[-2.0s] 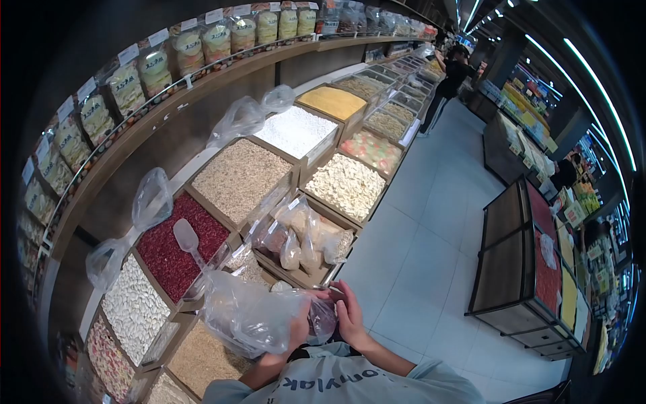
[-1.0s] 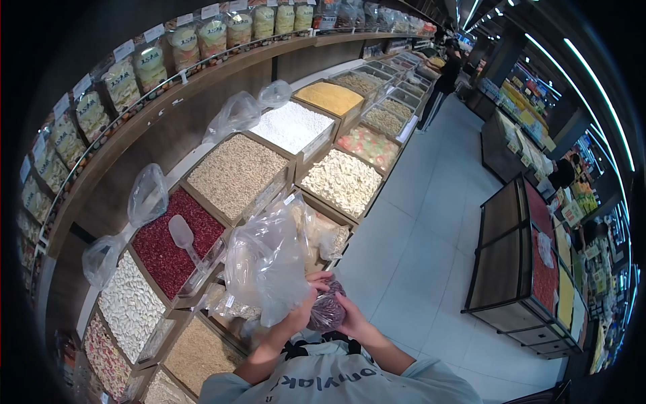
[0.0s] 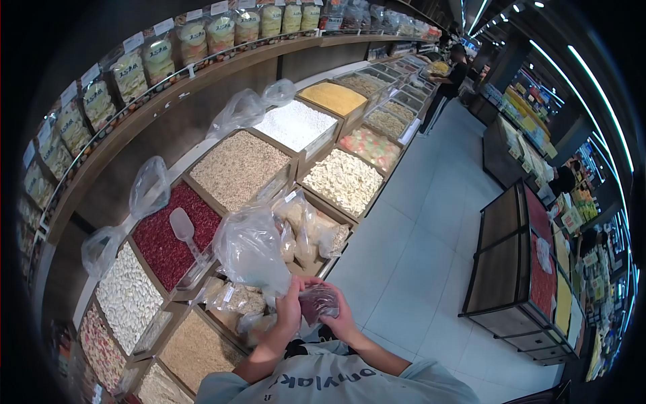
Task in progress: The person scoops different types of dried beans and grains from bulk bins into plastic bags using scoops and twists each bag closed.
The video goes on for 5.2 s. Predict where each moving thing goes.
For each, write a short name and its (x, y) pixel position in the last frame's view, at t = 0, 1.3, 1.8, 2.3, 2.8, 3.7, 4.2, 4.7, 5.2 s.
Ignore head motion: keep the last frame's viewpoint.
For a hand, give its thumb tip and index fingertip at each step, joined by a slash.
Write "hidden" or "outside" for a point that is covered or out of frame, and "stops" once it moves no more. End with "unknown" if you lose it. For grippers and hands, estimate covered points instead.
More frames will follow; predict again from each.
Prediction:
clear plastic bag of red beans: (317, 303) (322, 306) (314, 307) (321, 315) (308, 335) (321, 315) (330, 327) (324, 294) (317, 291)
left hand: (292, 276)/(301, 287) (316, 290)/(324, 281) (299, 282)/(312, 285) (314, 290)/(325, 287) (325, 313)/(331, 318) (315, 295)/(333, 303) (313, 331)/(344, 306) (315, 295)/(310, 277) (323, 301)/(299, 282)
right hand: (315, 316)/(325, 283) (338, 292)/(320, 299) (319, 311)/(330, 281) (339, 291)/(322, 289) (316, 339)/(294, 320) (329, 317)/(321, 313) (346, 320)/(342, 324) (337, 301)/(331, 293) (330, 313)/(322, 301)

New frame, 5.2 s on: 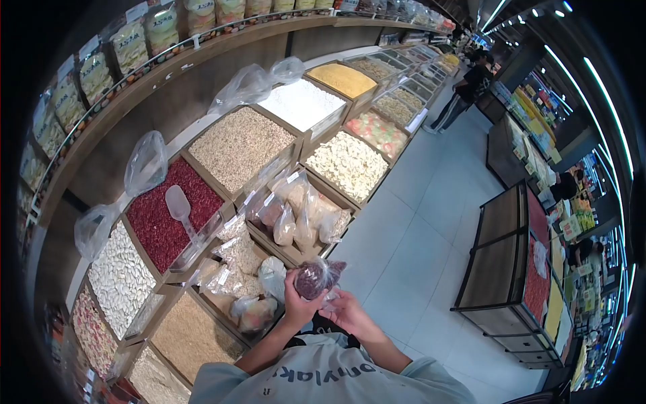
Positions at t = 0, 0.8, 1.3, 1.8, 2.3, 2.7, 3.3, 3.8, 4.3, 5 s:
clear plastic bag of red beans: (317, 279) (334, 290) (318, 285) (299, 247) (302, 252) (308, 254) stops
clear plastic bag for white beans: (145, 163) (145, 163) (145, 163) (145, 163) (145, 163) (145, 163) (145, 163) (145, 165) (124, 160) (272, 265)
left hand: (324, 290)/(299, 269) (321, 288)/(322, 276) (308, 282)/(309, 274) (289, 285)/(291, 278) (279, 292)/(281, 289) (209, 288)/(208, 286) (234, 297)/(236, 298) (135, 187)/(134, 184) (154, 184)/(138, 163) (267, 304)/(262, 286)
right hand: (329, 303)/(322, 290) (335, 280)/(332, 273) (313, 285)/(316, 271) (309, 255)/(299, 241) (307, 263)/(308, 244) (342, 290)/(343, 284) (328, 291)/(327, 292) (335, 291)/(333, 292) (330, 295)/(328, 295) (301, 290)/(307, 262)

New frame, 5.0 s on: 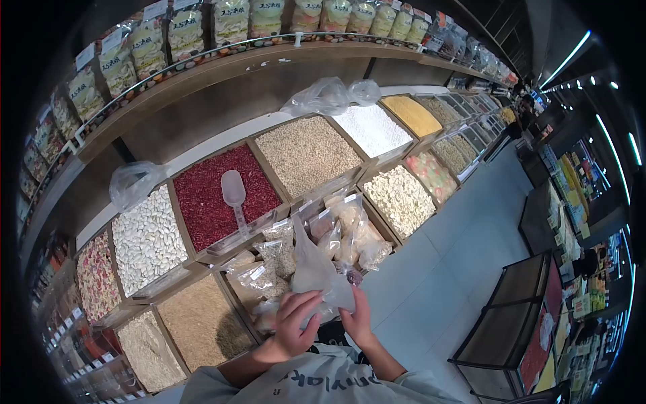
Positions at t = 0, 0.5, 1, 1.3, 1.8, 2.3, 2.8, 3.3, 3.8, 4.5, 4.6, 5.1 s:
clear plastic bag for white beans: (321, 278) (317, 322) (308, 338) (289, 362) (241, 389) (170, 371) (155, 364) (162, 366) (172, 370) stops
translucent plastic scoop: (234, 193) (234, 193) (234, 193) (234, 193) (230, 200) (214, 194) (157, 233) (153, 232) (154, 237) (156, 246) (154, 248) (152, 253)
left hand: (317, 315)/(320, 297) (307, 323)/(304, 297) (285, 338)/(282, 338) (255, 360)/(256, 366) (220, 397)/outside (152, 373)/(151, 372) (140, 361)/(139, 361) (145, 367)/(143, 366) (152, 369)/(153, 369) (149, 365)/(150, 362) stops
right hand: (339, 307)/(353, 284) (346, 325)/(344, 321) (338, 335)/(335, 321) (326, 278)/(316, 267) (242, 230)/(246, 230) (226, 224)/(230, 233) (176, 251)/(183, 258) (154, 229)/(166, 232) (147, 226)/(163, 229) (157, 243)/(165, 252) (154, 248)/(162, 257) (158, 259)/(164, 266)

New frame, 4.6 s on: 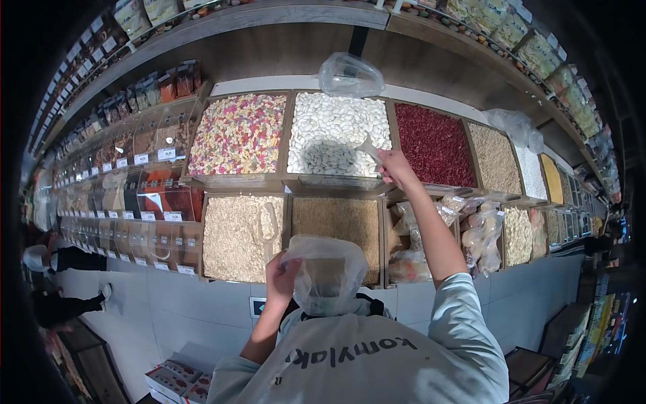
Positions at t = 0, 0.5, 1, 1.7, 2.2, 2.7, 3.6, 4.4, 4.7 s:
clear plastic bag for white beans: (326, 272) (322, 271) (321, 259) (322, 263) (326, 234) (335, 226) (324, 239) (311, 240) (305, 241)
translucent plastic scoop: (367, 148) (368, 151) (370, 144) (365, 147) (361, 188) (350, 227) (337, 248) (399, 163) (379, 145)
left hand: (297, 259)/(302, 256) (291, 256)/(291, 254) (291, 249)/(293, 241) (294, 255)/(297, 249) (293, 235)/(302, 231) (301, 225)/(308, 224) (305, 226)/(312, 233) (298, 230)/(302, 239) (291, 235)/(295, 237)
right hand: (377, 150)/(376, 162) (379, 163)/(379, 172) (393, 174)/(390, 180) (394, 180)/(387, 185) (406, 223)/(398, 226) (404, 256)/(399, 257) (360, 265)/(363, 259) (430, 190)/(428, 186) (406, 148)/(404, 154)

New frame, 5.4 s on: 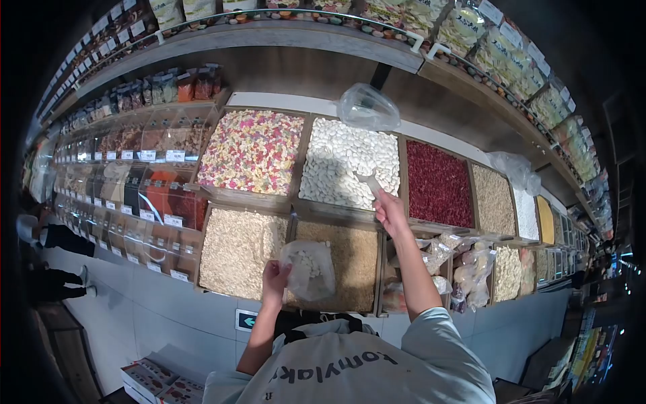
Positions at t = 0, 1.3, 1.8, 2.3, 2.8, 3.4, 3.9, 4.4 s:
translucent plastic scoop: (367, 179) (376, 207) (327, 268) (326, 271) (324, 274) (325, 277) (332, 269) (402, 194)
left hand: (289, 265)/(285, 267) (284, 262)/(285, 269) (272, 258)/(276, 259) (296, 269)/(301, 256) (314, 273)/(305, 266) (306, 269)/(302, 266) (308, 272)/(300, 260) (301, 275)/(294, 261)
right hand: (381, 189)/(375, 194) (400, 235)/(390, 231) (375, 282)/(364, 277) (353, 280)/(358, 289) (348, 286)/(349, 288) (349, 287)/(348, 287) (359, 287)/(358, 278) (422, 209)/(424, 208)

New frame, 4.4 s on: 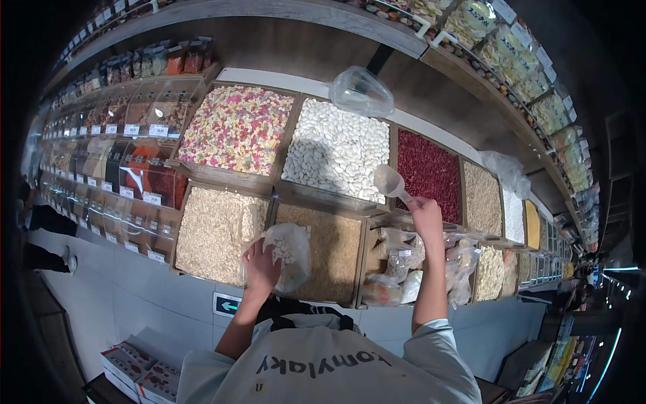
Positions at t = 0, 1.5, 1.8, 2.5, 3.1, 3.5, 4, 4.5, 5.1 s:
clear plastic bag for white beans: (286, 257) hidden (283, 259) (281, 258) (283, 258) (283, 257) (283, 255) (289, 255) (304, 258)
translucent plastic scoop: (391, 183) (361, 164) (360, 167) (322, 239) (294, 262) (295, 265) (367, 183) (361, 160) (367, 161)
right hand: (411, 200)/(413, 199) (384, 199)/(378, 199) (384, 206)/(378, 204) (369, 267)/(360, 263) (336, 278)/(334, 282) (328, 283)/(332, 275) (394, 220)/(386, 219) (377, 192)/(387, 183) (319, 264)/(323, 256)

